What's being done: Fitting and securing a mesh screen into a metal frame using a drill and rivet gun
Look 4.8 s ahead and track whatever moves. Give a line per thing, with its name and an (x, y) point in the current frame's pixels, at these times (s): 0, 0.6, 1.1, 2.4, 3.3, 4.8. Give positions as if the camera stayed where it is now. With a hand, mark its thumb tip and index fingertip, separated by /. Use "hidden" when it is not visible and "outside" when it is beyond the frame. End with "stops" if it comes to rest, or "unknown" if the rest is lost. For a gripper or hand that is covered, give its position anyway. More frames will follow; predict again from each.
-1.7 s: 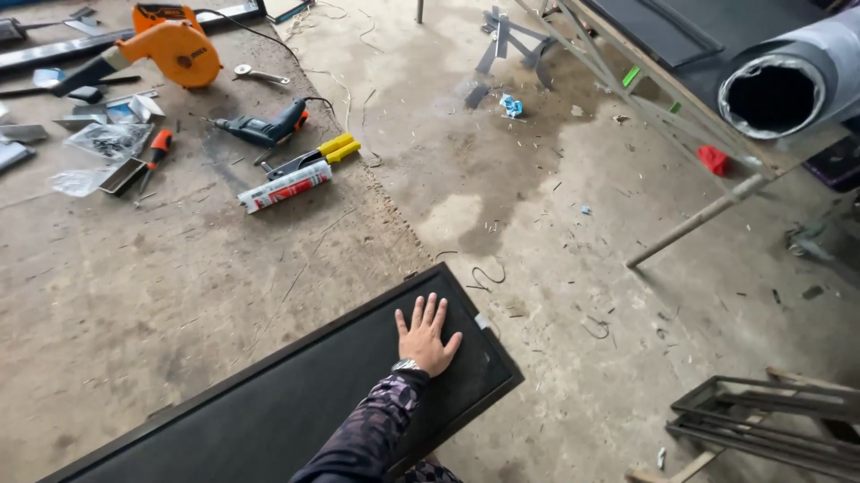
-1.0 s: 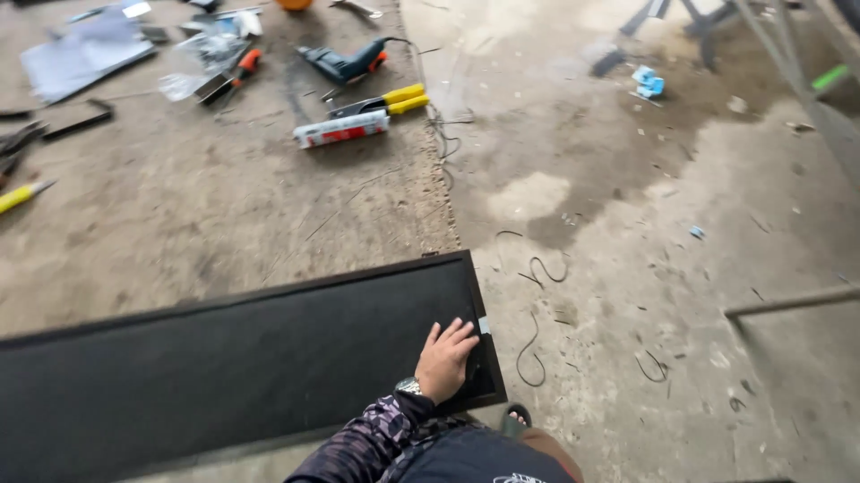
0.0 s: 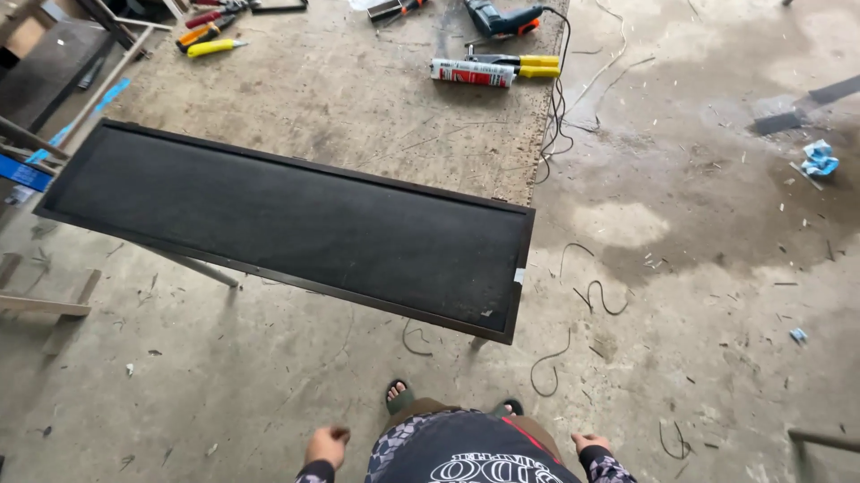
long dark metal frame: (289, 227) (289, 227) (279, 216) (301, 229) (292, 222) (353, 171)
left hand: (350, 434)/(351, 431) (284, 386)/(287, 386) (289, 419)/(294, 425) unknown
right hand: (569, 430)/(575, 438) (543, 278)/(544, 272) (522, 265)/(539, 263) (529, 224)/(556, 213) (534, 231)/(561, 217) (590, 113)/(587, 108)

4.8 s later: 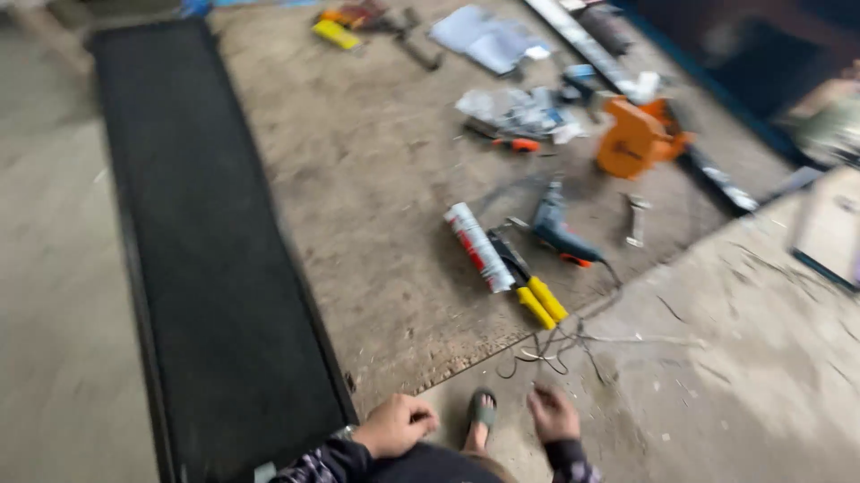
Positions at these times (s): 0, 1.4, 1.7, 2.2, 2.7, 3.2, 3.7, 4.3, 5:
teal electric drill: (555, 231) hidden (436, 303) (439, 285) (418, 279) (424, 290) (277, 409) (291, 337) (265, 357)
black mesh screen: (208, 248) (208, 248) (208, 248) (208, 248) (208, 248) (208, 234) (151, 273) (28, 408) (28, 408)
long dark metal frame: (208, 248) (223, 283) (209, 297) (222, 282) (226, 271) (226, 271) (226, 271) (247, 276) (245, 294)
left hand: (439, 426)/(421, 430) outside outside outside outside (140, 466)/(132, 478) (51, 440)/outside outside (139, 470)/(106, 482)
right hand: (531, 396)/(536, 387) (511, 270)/(514, 249) (449, 334)/(431, 316) (440, 306)/(438, 301) (421, 291)/(419, 293) (436, 299)/(424, 298) (276, 420)/(281, 421) (273, 331)/(300, 340) (251, 348)/(268, 363)

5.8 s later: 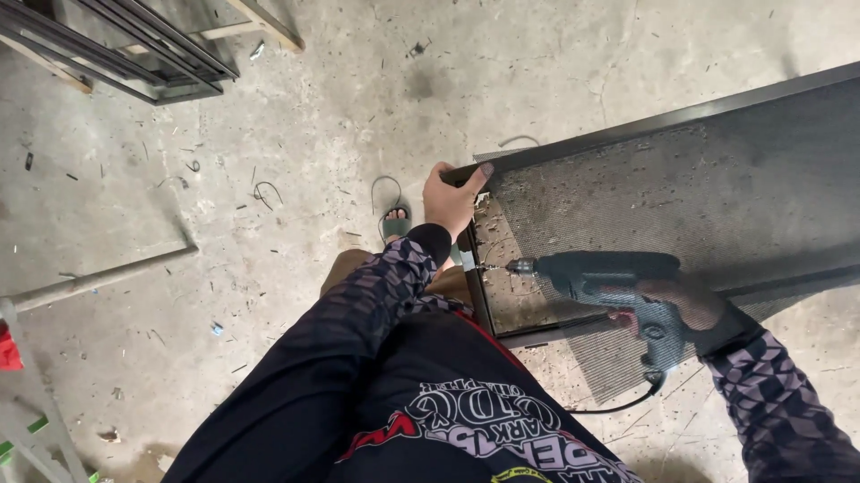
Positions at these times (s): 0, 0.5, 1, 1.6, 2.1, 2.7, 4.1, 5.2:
teal electric drill: (609, 279) (607, 254) (613, 266) (614, 282) (611, 280) (613, 288) (592, 286) outside
long dark metal frame: (672, 215) (678, 211) (675, 213) (675, 214) (668, 211) (667, 214) (686, 206) (793, 193)
left hand: (485, 166)/(460, 182) (488, 162)/(461, 182) (487, 161)/(459, 184) (486, 161)/(461, 184) (483, 162)/(458, 184) (484, 162)/(461, 183) (489, 155)/(457, 179) (468, 254)/(487, 237)
right hand: (637, 287)/(605, 294) (627, 259)/(607, 263) (641, 279)/(617, 271) (635, 285)/(606, 298) (666, 345)/(627, 283) (629, 305)/(616, 283) (603, 321)/(599, 279) outside

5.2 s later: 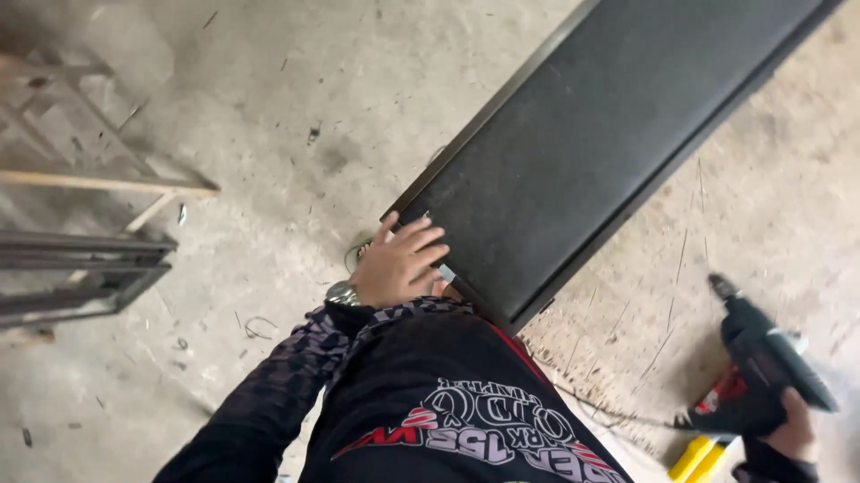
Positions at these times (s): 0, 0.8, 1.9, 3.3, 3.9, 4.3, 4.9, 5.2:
teal electric drill: (766, 365) (646, 348) stops
yellow-handled rivet gun: hidden (739, 477) (774, 463) outside outside outside (598, 343) (551, 303)
long dark metal frame: (611, 144) (611, 144) (611, 144) (611, 144) (611, 144) (611, 144) (642, 130) (603, 131)
left hand: (440, 271)/(446, 248) (462, 313)/(492, 274) (581, 342)/(578, 339) outside outside outside/(498, 465) (443, 267)/(389, 250) (447, 254)/(406, 246)
right hand: (757, 398)/(781, 383) (593, 359)/(681, 384) (719, 464)/(730, 460) outside outside outside/(548, 426) (599, 318)/(558, 300) (521, 279)/(520, 279)

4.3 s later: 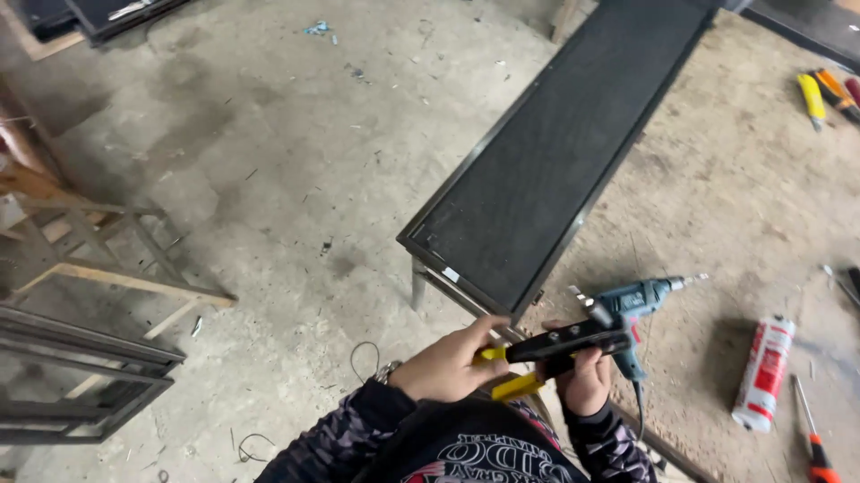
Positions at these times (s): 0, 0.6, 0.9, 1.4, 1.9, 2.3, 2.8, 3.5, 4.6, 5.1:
yellow-handled rivet gun: (551, 352) (567, 238) (537, 267) (533, 262) (530, 251) (500, 245) (532, 261) (536, 266) (531, 276) (530, 265)
long dark metal frame: (564, 153) (561, 151) (540, 178) (525, 192) (527, 188) (532, 181) stops
left hand: (510, 357)/(509, 312) (447, 232)/(404, 238) (449, 248)/(417, 254) (451, 247)/(426, 251) (455, 249)/(428, 251) (457, 246)/(429, 250) (457, 243)/(433, 248) (451, 252)/(430, 257) (484, 266)/(452, 249) (485, 268)/(453, 251)
right hand: (587, 352)/(551, 324) (567, 238)/(536, 241) (510, 259)/(513, 279) (500, 261)/(502, 279) (499, 266)/(506, 267) (499, 266)/(485, 248) (496, 258)/(492, 245) (491, 265)/(487, 246) (499, 286)/(509, 296) (525, 289)/(529, 290)

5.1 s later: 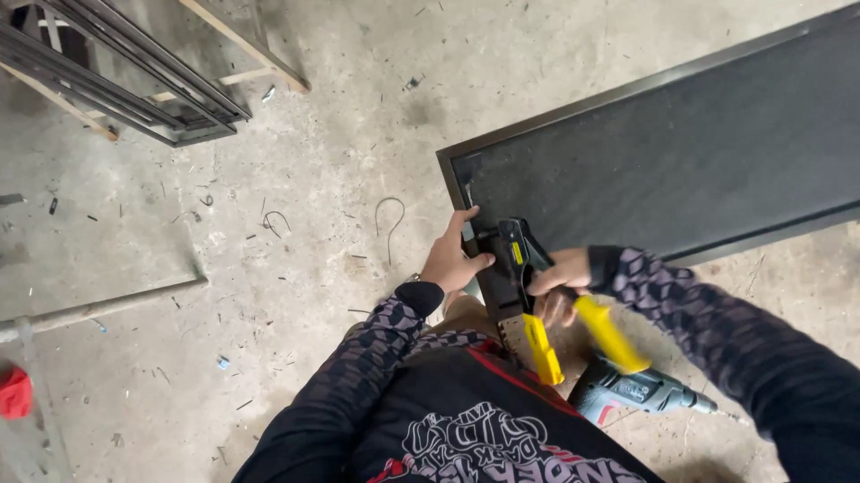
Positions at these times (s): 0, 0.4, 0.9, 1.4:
right hand: (517, 306)/(526, 304) (527, 298)/(526, 299) (484, 283)/(506, 290) (526, 299)/(533, 301)

